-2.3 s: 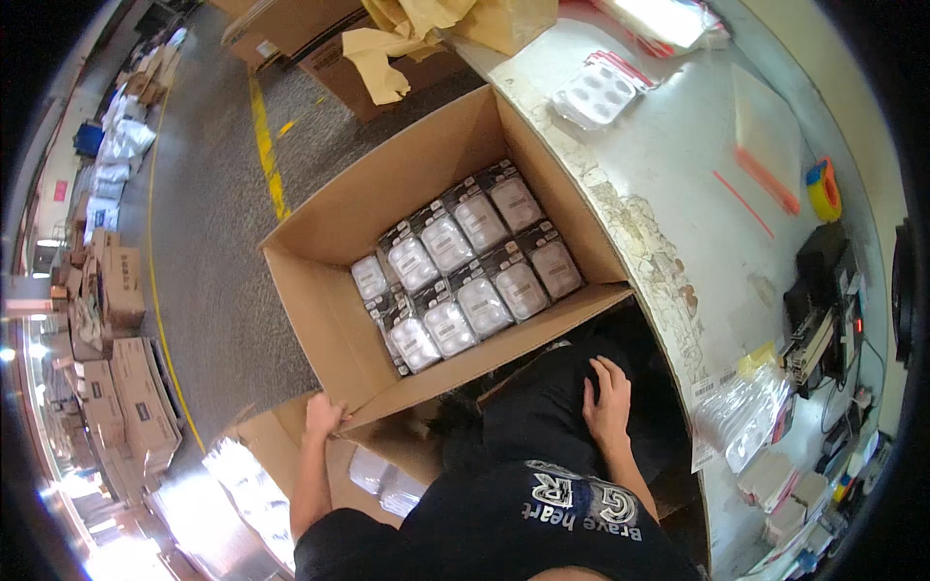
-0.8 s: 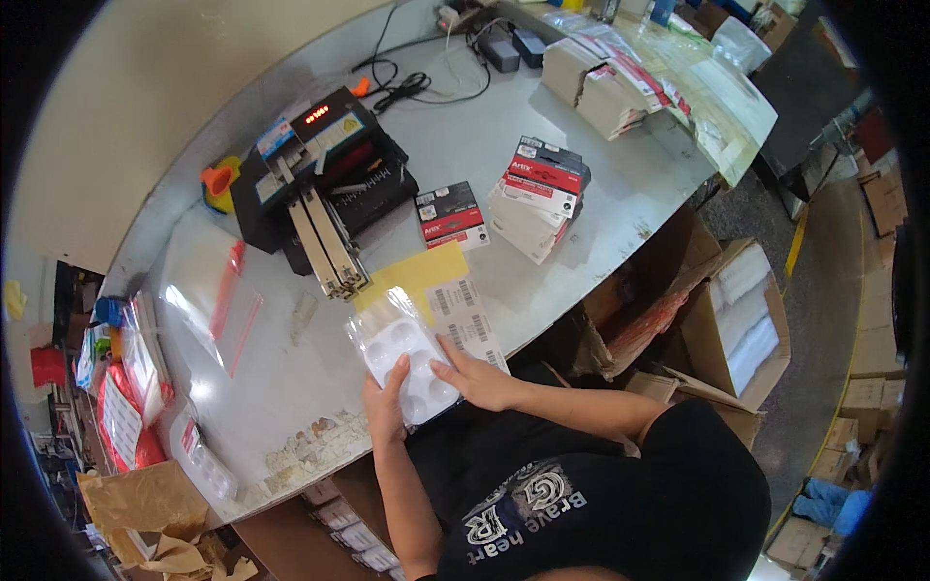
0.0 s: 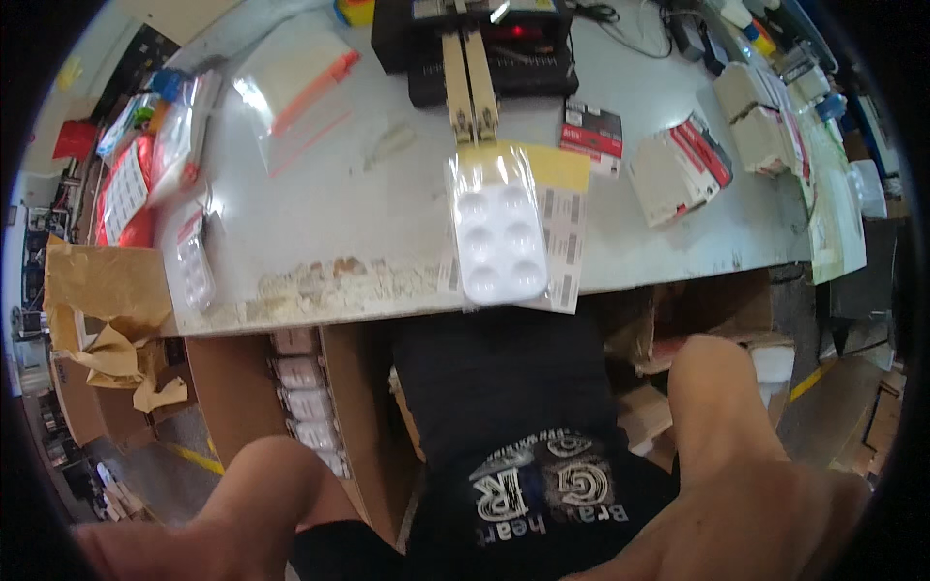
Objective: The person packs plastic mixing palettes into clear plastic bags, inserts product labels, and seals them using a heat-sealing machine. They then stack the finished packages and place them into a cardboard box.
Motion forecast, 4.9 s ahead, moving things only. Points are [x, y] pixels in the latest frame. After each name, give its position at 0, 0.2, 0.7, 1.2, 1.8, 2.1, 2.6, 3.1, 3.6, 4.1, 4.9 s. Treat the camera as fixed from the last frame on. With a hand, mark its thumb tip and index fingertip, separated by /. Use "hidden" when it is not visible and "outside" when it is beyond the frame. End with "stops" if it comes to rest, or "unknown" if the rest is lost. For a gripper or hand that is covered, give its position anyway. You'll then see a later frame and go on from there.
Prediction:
right hand: outside [719, 542]/outside [778, 308]/[740, 265] [701, 318]/[687, 267] [681, 130]/[681, 114] [694, 109]/[694, 111] [634, 137]/[670, 121] [607, 135]/[639, 115] [610, 137]/[650, 108] [613, 139]/[656, 102] [618, 137]/[653, 112]

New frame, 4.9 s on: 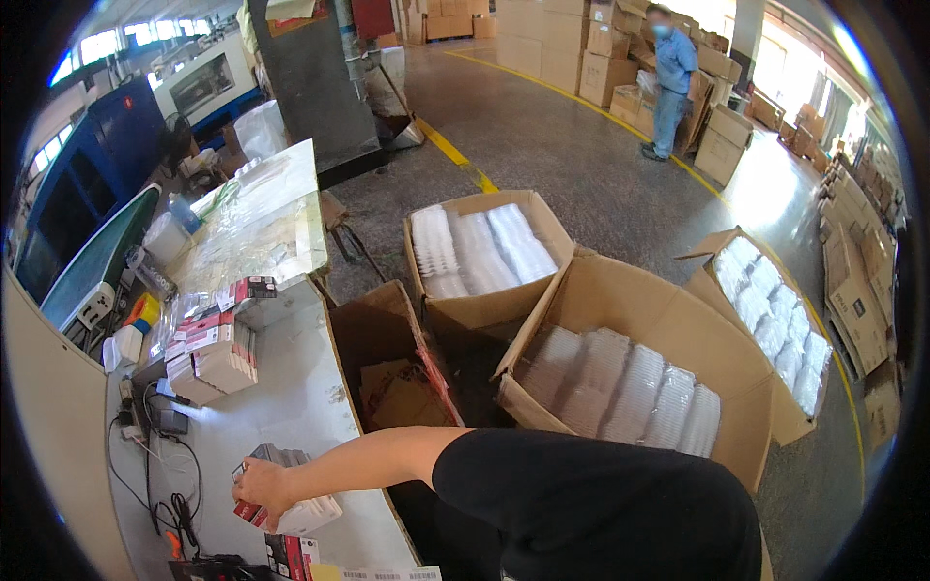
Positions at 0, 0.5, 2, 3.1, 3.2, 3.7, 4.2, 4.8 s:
left hand: [359, 545]/[332, 541] [361, 549]/[333, 546] outside outside outside outside outside outside
right hand: [282, 532]/[247, 495] outside outside outside outside outside outside [246, 501]/[235, 481]

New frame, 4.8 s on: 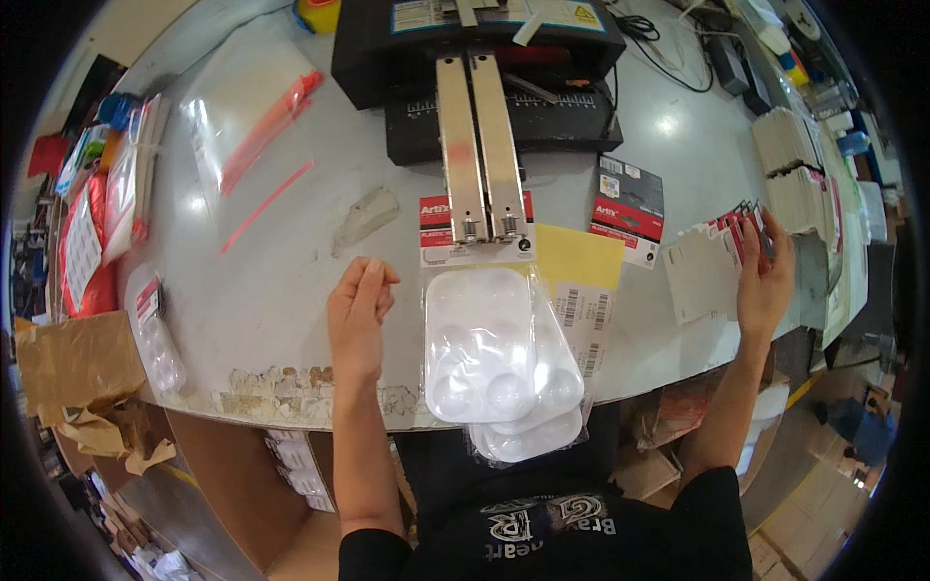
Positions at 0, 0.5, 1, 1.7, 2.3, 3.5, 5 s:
bagged white palette: [480, 343] [481, 357] [377, 384] [370, 489] [317, 507] [279, 396] [279, 396]
bagged white palette: hidden hidden [508, 371] [508, 371] [508, 371] [508, 371] [481, 441]
red Artix header card: [477, 228] [470, 241] [341, 308] [352, 449] [382, 536] [237, 345] [237, 345]
red Artix header card: hidden hidden hidden hidden hidden [779, 303] [473, 322]
left hand: [379, 258]/[399, 278] [424, 265]/[421, 280] [306, 346]/[310, 349] [315, 472]/[310, 472] [362, 537]/[360, 551] [435, 317]/[423, 316] [417, 358]/[432, 371]
right hand: [749, 223]/[759, 208] [741, 241]/[765, 221] [741, 235]/[764, 215] [732, 218]/[758, 202] [725, 237]/[744, 202] [727, 264]/[764, 220] [546, 361]/[546, 369]

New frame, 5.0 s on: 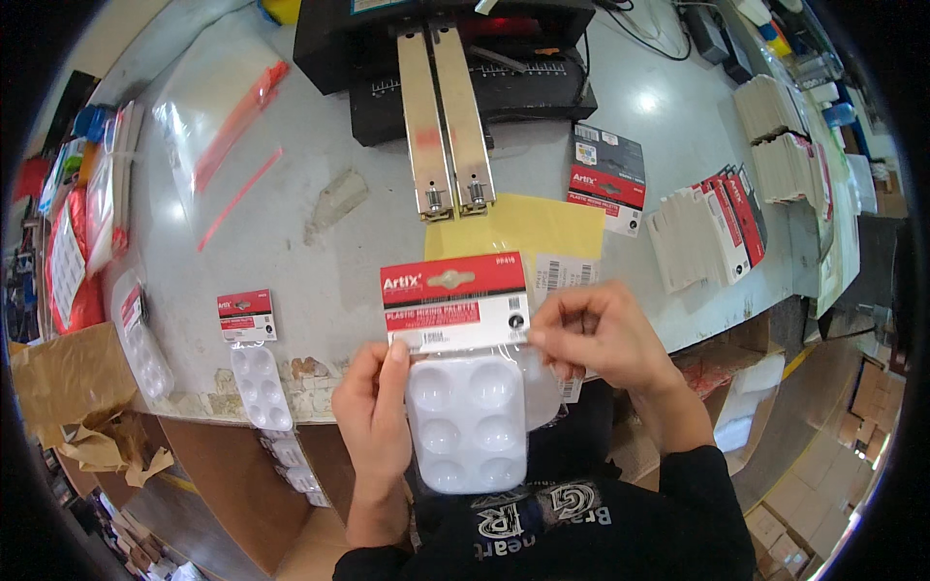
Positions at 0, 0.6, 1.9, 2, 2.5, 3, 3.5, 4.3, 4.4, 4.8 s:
bagged white palette: [466, 424] [458, 320] [225, 319] stops
bagged white palette: hidden hidden [479, 355] [481, 368] [500, 408] [467, 399] [460, 364] [269, 354] stops
bagged white palette: hidden hidden hidden hidden hidden hidden hidden [502, 359] [502, 359] [517, 397]
red Artix header card: [453, 302] [439, 201] [198, 282] stops
red Artix header card: hidden hidden [739, 218] [736, 229] [467, 333] [460, 291] [443, 246] [239, 284] stops
red Artix header card: hidden hidden hidden hidden hidden hidden hidden [728, 208] [730, 207] [566, 317]
left hand: [392, 341]/[410, 354] [389, 236]/[401, 266] [395, 289]/[391, 292] [407, 319]/[400, 329] [465, 355]/[471, 351] [395, 340]/[414, 332] [391, 282]/[404, 304] [309, 293]/[293, 295] [420, 311]/[405, 308] [465, 352]/[474, 340]
right hand: [528, 337]/[529, 346] [507, 224]/[503, 235] [709, 218]/[744, 189] [698, 226]/[730, 187] [512, 347]/[527, 292] [542, 324]/[540, 325] [511, 274]/[512, 291] [708, 220]/[744, 182] [707, 221]/[743, 187] [559, 335]/[567, 267]

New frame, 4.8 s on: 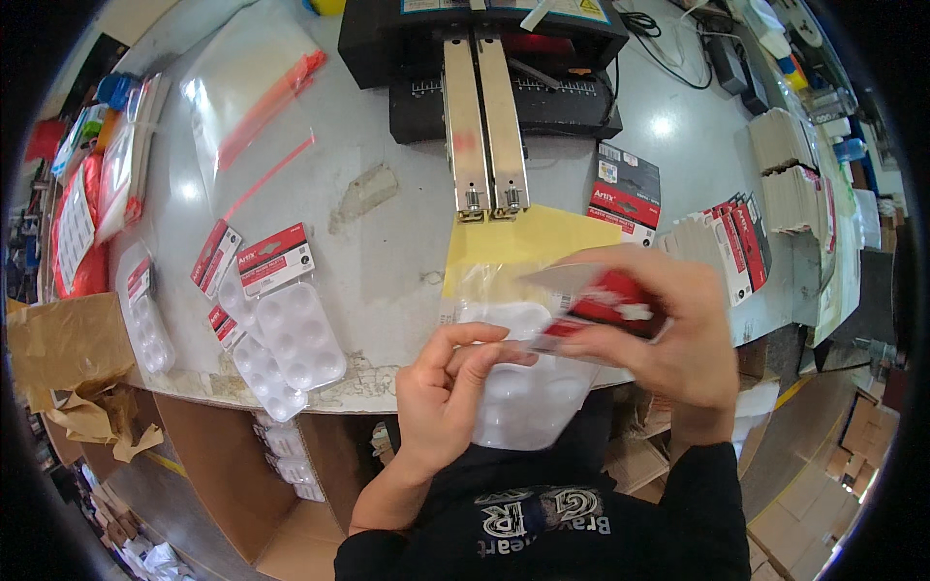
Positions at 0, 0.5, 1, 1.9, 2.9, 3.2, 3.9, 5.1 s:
bagged white palette: [526, 398] [516, 405] [469, 382] [473, 316] [300, 293] [326, 303] stops
bagged white palette: hidden hidden hidden hidden [509, 361] [509, 359] [504, 397] [494, 402]
red Artix header card: [603, 309] [534, 320] [471, 277] [464, 200] [271, 236] stops
left hand: [486, 348]/[494, 338] [479, 349]/[481, 347] [413, 314]/[410, 293] [413, 222]/[422, 252] [334, 276]/[319, 274] [450, 311]/[439, 315] [468, 347]/[487, 325] [455, 354]/[474, 340]
right hand: [581, 336]/[592, 273] [528, 331]/[546, 290] [552, 318]/[545, 321] [529, 232]/[521, 236] [721, 237]/[753, 209] [722, 228]/[752, 206] [696, 252]/[749, 199] [693, 263]/[751, 213]

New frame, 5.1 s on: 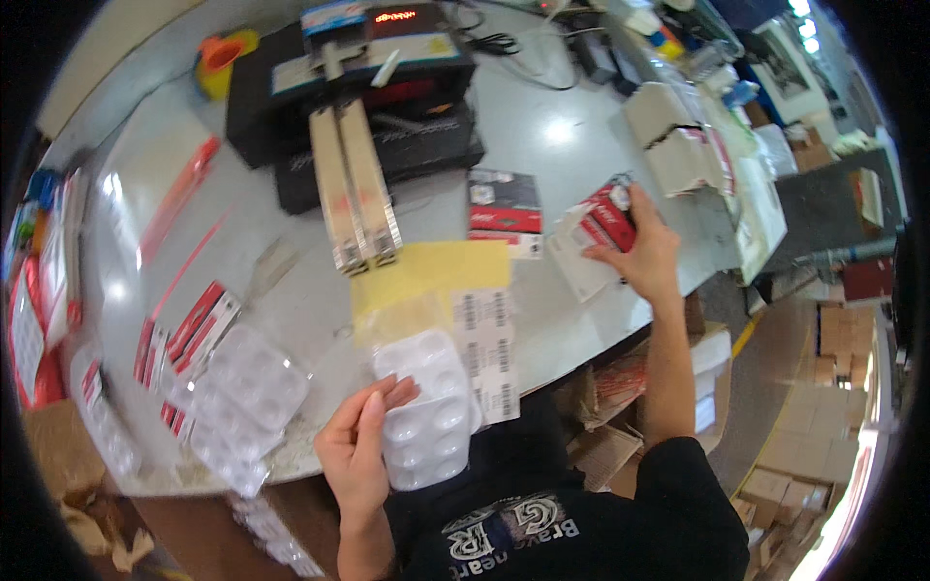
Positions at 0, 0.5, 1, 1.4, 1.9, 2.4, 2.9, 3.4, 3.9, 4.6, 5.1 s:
bagged white palette: [426, 430] [435, 435] [444, 433] [444, 433] [458, 435] [458, 436] [421, 426] [417, 423] [382, 341] [274, 374] [274, 374]
bagged white palette: hidden hidden hidden hidden hidden hidden hidden hidden [431, 385] [431, 385] [450, 413]
red Artix header card: hidden hidden [639, 227] [644, 222] [477, 336] [456, 364] [393, 346] [388, 342] [354, 254] [229, 317] [229, 317]
red Artix header card: hidden hidden hidden hidden [594, 261] [594, 261] [594, 261] [594, 261] [594, 261] [585, 257] [584, 295]
left hand: [375, 394]/[390, 379] [381, 395]/[397, 381] [392, 393]/[404, 378] [391, 397]/[405, 381] [427, 396]/[440, 379] [428, 404]/[433, 404] [351, 392]/[371, 388] [346, 389]/[365, 386] [315, 289]/[335, 308] [380, 359]/[355, 358] [413, 388]/[414, 369]
right hand: [588, 252]/[634, 188] [626, 225]/[633, 209] [599, 262]/[644, 200] [610, 245]/[647, 210] [487, 368]/[483, 312] [466, 387]/[455, 338] [468, 353]/[459, 358] [466, 354]/[462, 361] [420, 265]/[416, 276] [556, 296]/[611, 241] [581, 316]/[561, 263]

